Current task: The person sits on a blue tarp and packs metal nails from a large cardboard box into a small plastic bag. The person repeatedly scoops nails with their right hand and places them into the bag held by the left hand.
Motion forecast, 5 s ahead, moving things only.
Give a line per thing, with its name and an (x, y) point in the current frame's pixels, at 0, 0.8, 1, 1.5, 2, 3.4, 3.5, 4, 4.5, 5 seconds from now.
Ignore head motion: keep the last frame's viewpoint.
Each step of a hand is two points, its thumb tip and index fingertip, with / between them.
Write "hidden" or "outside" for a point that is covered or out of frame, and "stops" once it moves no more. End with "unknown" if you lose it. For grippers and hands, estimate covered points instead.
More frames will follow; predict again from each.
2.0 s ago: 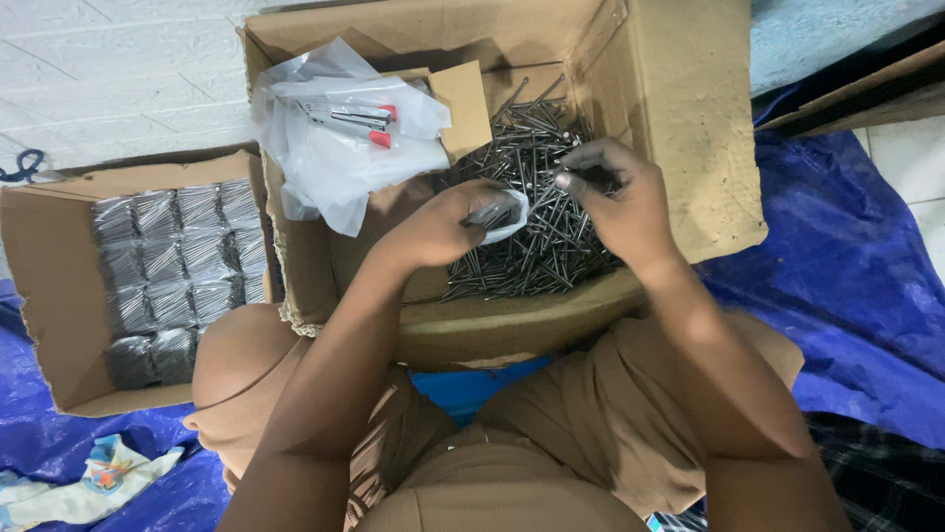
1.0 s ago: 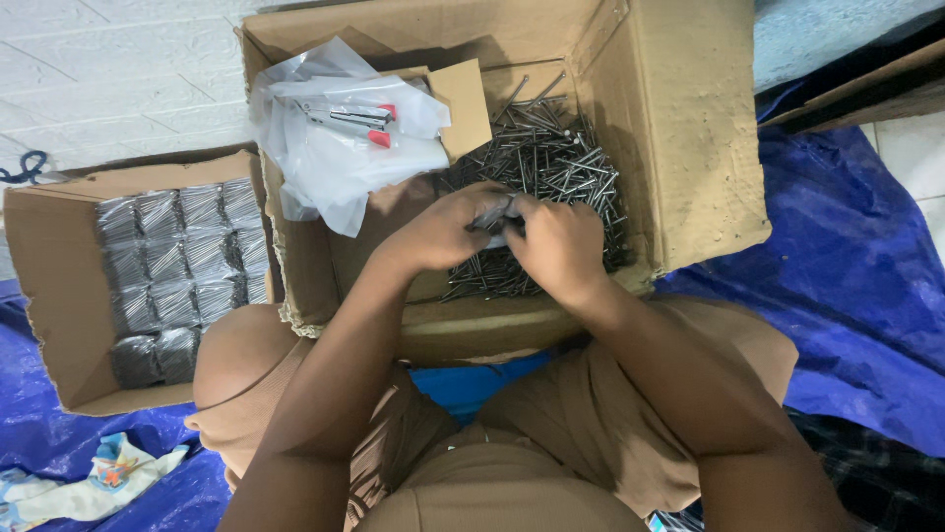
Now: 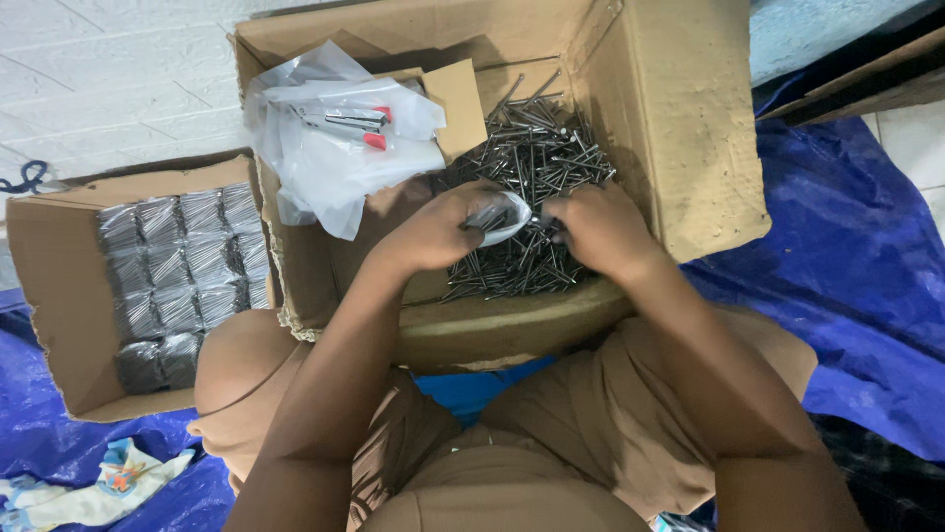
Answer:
small bunch of metal nails: hidden hidden hidden hidden hidden hidden hidden hidden (563, 213) (504, 210)
left hand: (484, 234)/(515, 204) (483, 235)/(515, 217) (493, 234)/(511, 222) (479, 239)/(513, 210) (480, 234)/(514, 204) (503, 237)/(514, 220) (495, 238)/(512, 219) (477, 232)/(513, 200) (477, 234)/(511, 204) (486, 234)/(525, 199)
right hand: (562, 236)/(550, 217) (512, 227)/(506, 231) (508, 230)/(507, 234) (538, 224)/(526, 223) (545, 232)/(534, 225) (499, 229)/(495, 222) (501, 229)/(498, 220) (576, 226)/(571, 205) (562, 224)/(557, 203) (509, 217)/(514, 209)

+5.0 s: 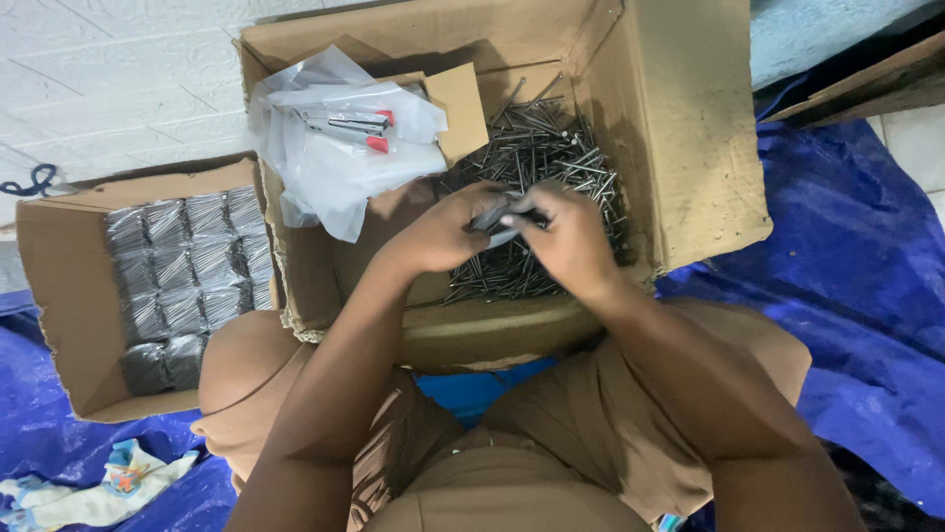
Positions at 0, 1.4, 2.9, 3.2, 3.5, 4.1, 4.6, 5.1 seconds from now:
small bunch of metal nails: hidden hidden hidden hidden hidden (566, 160) (504, 214) hidden
left hand: (487, 237)/(525, 203) (483, 239)/(517, 205) (491, 241)/(507, 233) (481, 239)/(516, 211) (483, 237)/(519, 207) (487, 236)/(522, 203) (491, 234)/(522, 207) (490, 239)/(525, 210)
right hand: (509, 220)/(514, 212) (565, 251)/(560, 226) (504, 233)/(500, 224) (527, 219)/(525, 207) (569, 196)/(570, 162) (572, 156)/(599, 119) (509, 228)/(514, 215) (520, 223)/(514, 211)

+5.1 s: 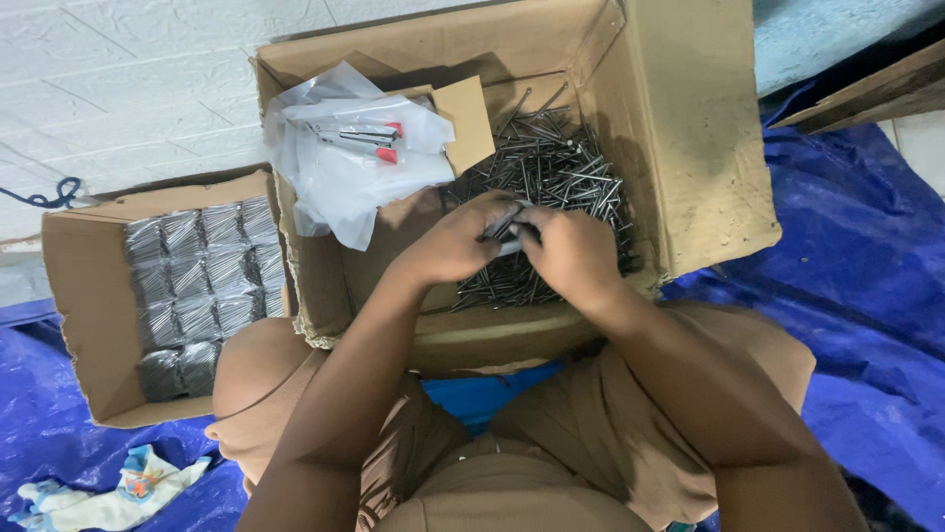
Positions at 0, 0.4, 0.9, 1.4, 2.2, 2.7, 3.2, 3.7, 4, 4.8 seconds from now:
small bunch of metal nails: hidden hidden (558, 223) (573, 180) (509, 221) hidden hidden hidden hidden hidden
small bunch of metal nails: hidden hidden hidden hidden hidden hidden hidden (577, 190) (561, 196) (508, 222)
right hand: (526, 231)/(520, 219) (566, 243)/(558, 222) (563, 233)/(560, 222) (592, 183)/(593, 163) (523, 234)/(525, 220) (552, 219)/(553, 205) (572, 244)/(564, 233) (589, 188)/(596, 163) (570, 190)/(580, 177) (526, 234)/(529, 219)

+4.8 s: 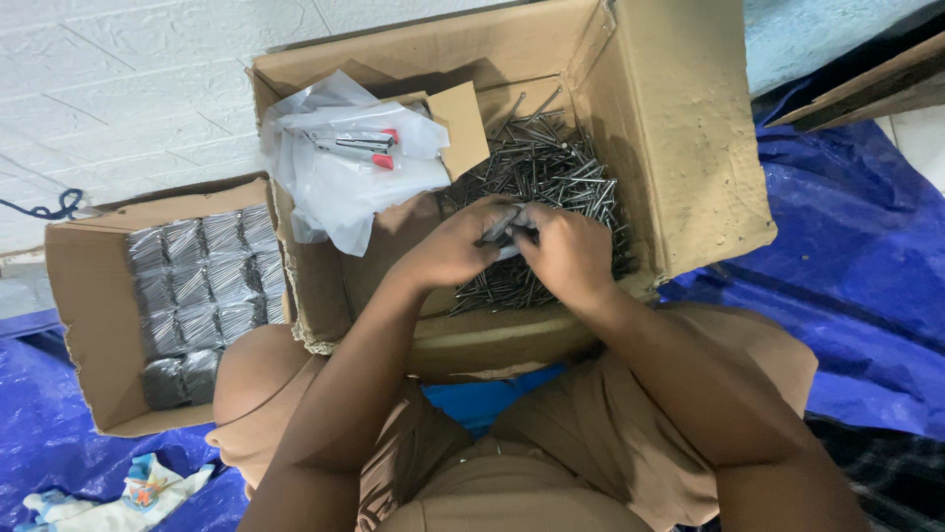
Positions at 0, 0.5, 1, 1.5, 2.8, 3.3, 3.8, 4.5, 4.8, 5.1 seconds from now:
small bunch of metal nails: hidden hidden (562, 222) (523, 213) hidden hidden hidden hidden hidden hidden
right hand: (522, 237)/(524, 222) (578, 261)/(565, 249) (566, 239)/(558, 201) (531, 223)/(536, 213) (555, 250)/(556, 235) (564, 237)/(562, 228) (524, 231)/(522, 234) (521, 236)/(512, 243) (545, 247)/(536, 248) (558, 262)/(544, 250)

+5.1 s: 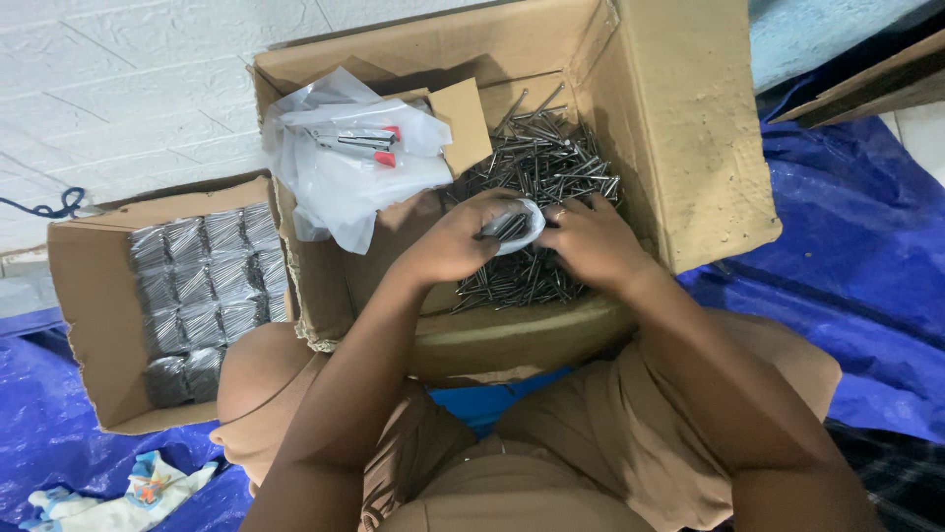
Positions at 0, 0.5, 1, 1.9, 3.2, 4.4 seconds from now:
small bunch of metal nails: hidden (571, 188) (509, 220) hidden hidden hidden
right hand: (560, 260)/(546, 248) (584, 195)/(587, 173) (515, 229)/(515, 212) (551, 260)/(540, 264) (513, 243)/(517, 245) (538, 260)/(538, 248)

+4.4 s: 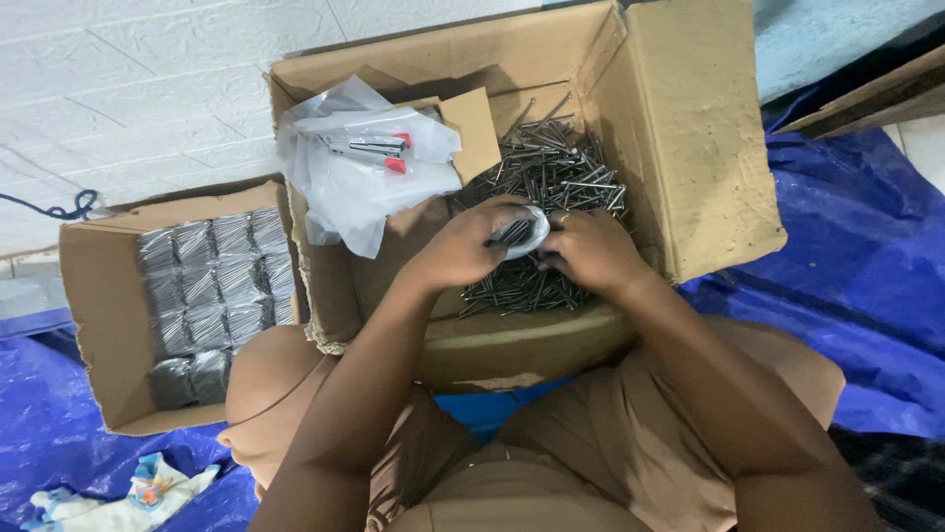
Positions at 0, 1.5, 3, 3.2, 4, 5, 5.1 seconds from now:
small bunch of metal nails: hidden hidden (582, 225) (574, 213) (514, 226) hidden hidden
right hand: (545, 267)/(545, 254) (527, 244)/(524, 231) (584, 234)/(581, 217) (591, 206)/(586, 191) (526, 236)/(528, 221) (539, 269)/(540, 255) (539, 276)/(538, 257)

